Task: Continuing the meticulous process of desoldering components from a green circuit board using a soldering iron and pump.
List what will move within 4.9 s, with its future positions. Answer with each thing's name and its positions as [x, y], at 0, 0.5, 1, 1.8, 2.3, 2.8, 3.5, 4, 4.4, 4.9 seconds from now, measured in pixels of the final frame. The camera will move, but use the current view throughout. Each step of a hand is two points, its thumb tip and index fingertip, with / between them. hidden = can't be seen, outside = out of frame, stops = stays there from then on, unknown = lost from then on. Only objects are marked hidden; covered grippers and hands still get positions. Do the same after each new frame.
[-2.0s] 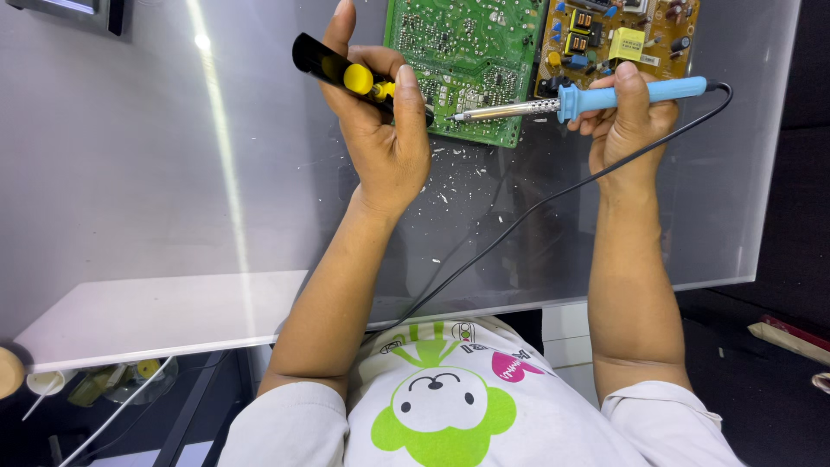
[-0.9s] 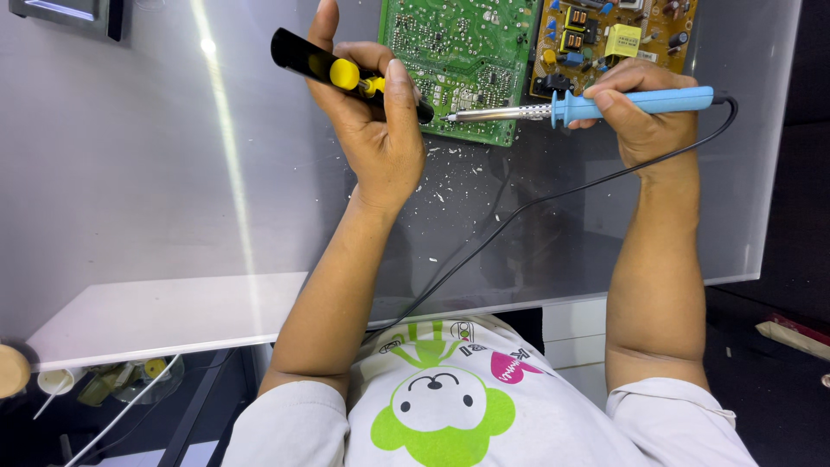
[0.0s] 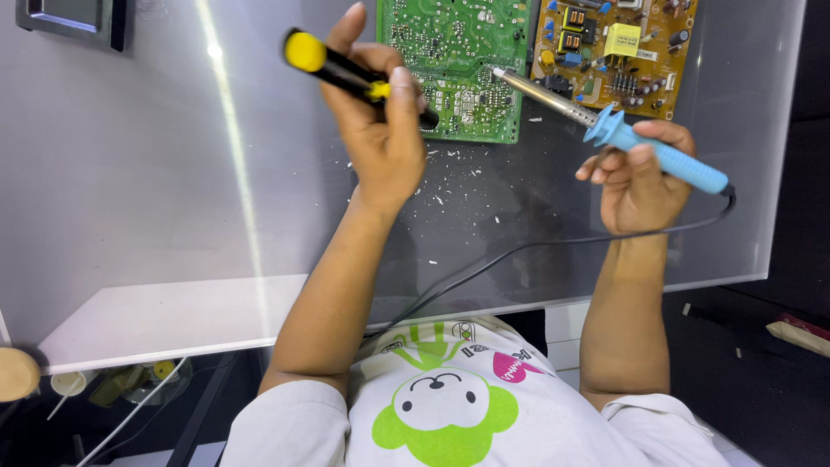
blue soldering iron: [610, 128] [596, 135] [572, 133] [573, 131] [574, 131] [576, 129] [576, 111] [574, 105] [575, 109] [592, 119]
black and yellow desoldering pump: [366, 86] [289, 68] [282, 106] [272, 100] [297, 91] [309, 88] [331, 79] [340, 74] [358, 73] [396, 81]
left hand: [398, 71]/[356, 18] [308, 48]/[264, 6] [171, 107]/[309, 133] [235, 81]/[270, 64] [266, 71]/[302, 67] [304, 75]/[320, 64] [375, 81]/[339, 34] [380, 65]/[330, 13] [396, 67]/[351, 14] [433, 74]/[398, 16]
right hand: [643, 149]/[642, 132] [641, 133]/[616, 130] [610, 121]/[589, 128] [611, 119]/[591, 126] [612, 116]/[590, 123] [613, 116]/[594, 122] [602, 95]/[593, 101] [596, 90]/[589, 94] [595, 97]/[590, 99] [630, 113]/[613, 114]

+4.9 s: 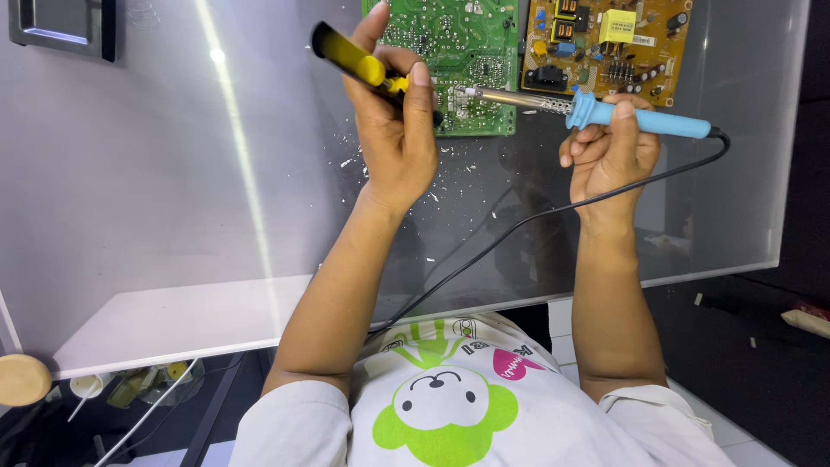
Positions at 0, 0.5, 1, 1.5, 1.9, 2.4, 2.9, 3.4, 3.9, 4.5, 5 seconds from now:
blue soldering iron: [587, 110] [588, 126] [572, 128] [560, 132] stops
black and yellow desoldering pump: [381, 80] [311, 110] [288, 94] [307, 85] [311, 84] [317, 86] [328, 87] [331, 91] stops
left hand: [418, 72]/[380, 15] [204, 128]/[338, 137] [257, 66]/[276, 51] [278, 63]/[307, 64] [307, 62]/[318, 61] [326, 64]/[331, 63] [340, 67]/[339, 61] [349, 70]/[346, 62] [362, 77]/[350, 67] stops
right hand: [626, 103]/[609, 104] [620, 120]/[606, 120] [596, 125]/[583, 114] [586, 126]/[568, 117] stops

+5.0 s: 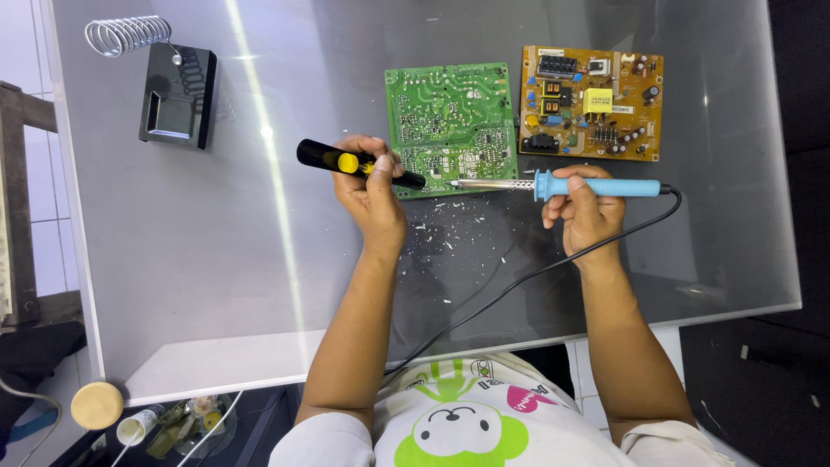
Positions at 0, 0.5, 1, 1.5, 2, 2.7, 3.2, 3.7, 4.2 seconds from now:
blue soldering iron: [552, 185] [551, 173] [550, 179] [549, 191] [571, 191] [578, 169] [537, 161] [530, 172] [533, 193]
black and yellow desoldering pump: [363, 166] [363, 168] [361, 163] [372, 162] [400, 163] [380, 157] [328, 157] [335, 187] [317, 160]
left hand: [385, 153]/[376, 146] [392, 154]/[372, 141] [392, 152]/[363, 132] [401, 150]/[373, 130] [424, 152]/[405, 132] [404, 147]/[390, 122] [340, 152]/[312, 123] [255, 200]/[358, 201] [289, 143]/[293, 126]
right hand: [570, 177]/[558, 174] [564, 165]/[555, 160] [561, 176]/[555, 167] [558, 193]/[553, 184] [589, 191]/[578, 179] [605, 175]/[595, 158] [567, 167]/[555, 152] [560, 179]/[546, 164] [558, 196]/[546, 182]

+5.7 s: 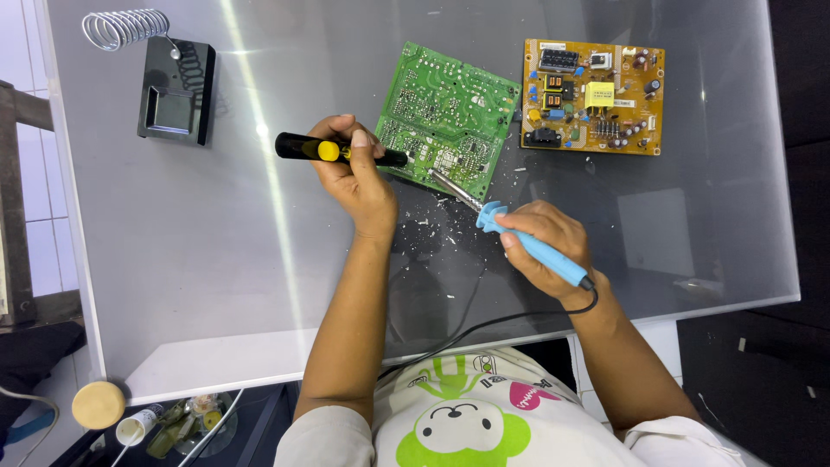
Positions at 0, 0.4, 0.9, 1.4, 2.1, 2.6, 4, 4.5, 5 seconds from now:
blue soldering iron: [498, 219] [491, 223] [511, 211] [585, 192] [562, 195] [546, 194] [572, 201] [563, 195] [554, 194]
black and yellow desoldering pump: [344, 152] [342, 157] [360, 156] [373, 164] [318, 163] [310, 149] [392, 177] stops
left hand: [359, 132]/[348, 123] [358, 140]/[339, 127] [380, 142]/[359, 126] [382, 160]/[397, 146] [291, 156]/[299, 135] [317, 135]/[288, 118] [406, 185]/[389, 151] stops
right hand: [504, 232]/[499, 218] [495, 240]/[485, 229] [524, 220]/[518, 208] [619, 202]/[603, 186] [595, 202]/[579, 186] [575, 198]/[560, 185] [606, 202]/[585, 193] [589, 195]/[576, 188] [579, 193]/[565, 187]

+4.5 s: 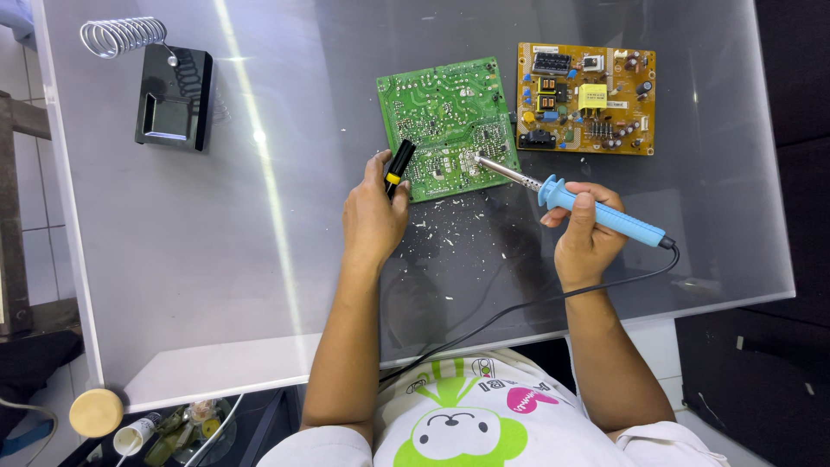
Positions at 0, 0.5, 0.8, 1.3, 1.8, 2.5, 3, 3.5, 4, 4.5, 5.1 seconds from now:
blue soldering iron: [559, 195] [550, 193] [552, 189] [549, 174] [547, 183] [567, 190] [583, 197] [589, 198] [573, 202] [560, 200] [549, 203]
black and yellow desoldering pump: [392, 179] [391, 180] [391, 181] [360, 162] [392, 132] [419, 130] [355, 162] [344, 167] [341, 153] [342, 183] [367, 191]
left hand: [405, 187]/[388, 155] [405, 188]/[388, 156] [404, 188]/[388, 155] [388, 177]/[351, 130] [413, 122]/[357, 90] [440, 122]/[400, 82] [263, 155]/[357, 175] [298, 144]/[303, 122] [360, 144]/[311, 117] [368, 170]/[322, 141] [392, 180]/[358, 147]
right hand: [585, 193]/[572, 188] [575, 192]/[561, 186] [576, 183]/[559, 182] [563, 160]/[554, 162] [560, 176]/[550, 178] [593, 187]/[577, 181] [622, 196]/[599, 189] [628, 200]/[605, 191] [607, 208]/[591, 195] [598, 204]/[573, 193] [574, 211]/[565, 197]

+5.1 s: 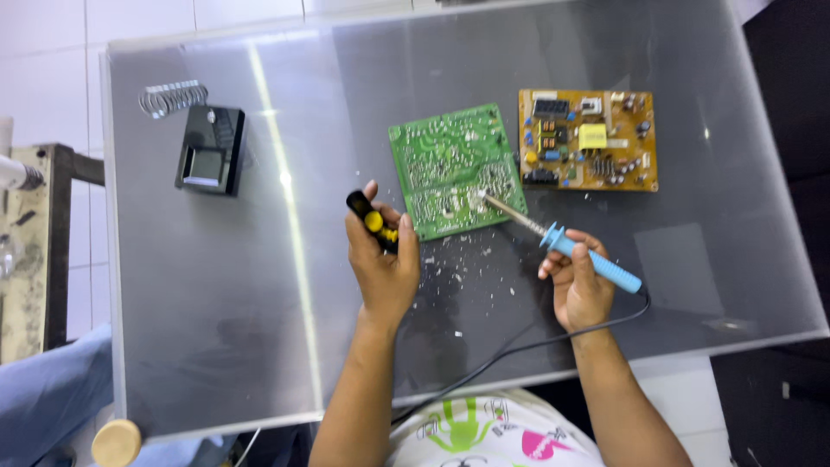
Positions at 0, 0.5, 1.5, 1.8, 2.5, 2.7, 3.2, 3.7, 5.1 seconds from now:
blue soldering iron: [556, 239] [556, 240] [556, 243] [551, 244] [542, 251] [539, 250] [519, 248] [525, 228] [516, 229]
black and yellow desoldering pump: [377, 227] [377, 219] [380, 214] [372, 213] [385, 204] [383, 198] [376, 199] [380, 189] [380, 187]
left hand: [401, 216]/[369, 187] [403, 216]/[368, 181] [405, 212]/[369, 178] [403, 209]/[360, 173] [408, 199]/[376, 165] [407, 193]/[373, 159] [398, 190]/[355, 160] [403, 179]/[360, 152] [403, 178]/[360, 148]
right hand: [581, 246]/[572, 233] [580, 245]/[568, 238] [579, 252]/[568, 242] [569, 254]/[562, 242] [556, 267]/[553, 252] [546, 266]/[549, 252] [527, 255]/[528, 245] [533, 233]/[535, 223] [521, 230]/[523, 224]

